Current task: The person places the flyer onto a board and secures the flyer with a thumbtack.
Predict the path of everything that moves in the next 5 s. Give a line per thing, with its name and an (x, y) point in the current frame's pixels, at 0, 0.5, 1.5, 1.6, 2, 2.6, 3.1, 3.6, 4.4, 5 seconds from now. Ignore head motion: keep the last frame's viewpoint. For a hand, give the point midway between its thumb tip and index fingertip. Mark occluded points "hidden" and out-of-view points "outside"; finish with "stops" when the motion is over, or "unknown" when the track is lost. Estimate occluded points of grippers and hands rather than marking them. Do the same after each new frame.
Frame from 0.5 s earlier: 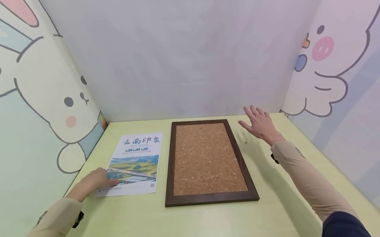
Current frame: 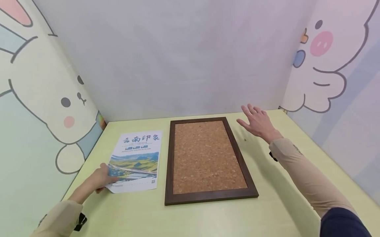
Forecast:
landscape travel flyer: (135, 161) (136, 139) (156, 131) (159, 131) (171, 133) (186, 136) (196, 143) (202, 149) (205, 154) (205, 155)
small thumbtack: (245, 140) (245, 140) (244, 140) (244, 140) (244, 140) (245, 141) (246, 141) (246, 141) (246, 142) (232, 126)
left hand: (108, 178) (111, 156) (133, 149) (136, 149) (148, 151) (164, 153) (175, 158) (183, 163) (190, 168) (189, 174)
right hand: (242, 114) (244, 116) (246, 140) (246, 140) (247, 141) (248, 142) (248, 142) (248, 142) (248, 142) (234, 126)

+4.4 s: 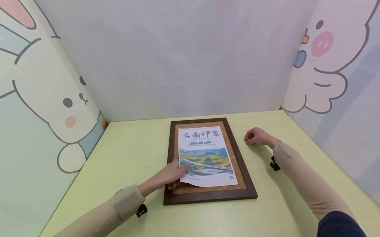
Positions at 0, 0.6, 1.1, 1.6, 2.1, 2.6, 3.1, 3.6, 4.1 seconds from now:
small thumbtack: (245, 142) (232, 127) (211, 123) (203, 127) stops
right hand: (248, 143) (234, 127) (212, 123) (204, 127) stops

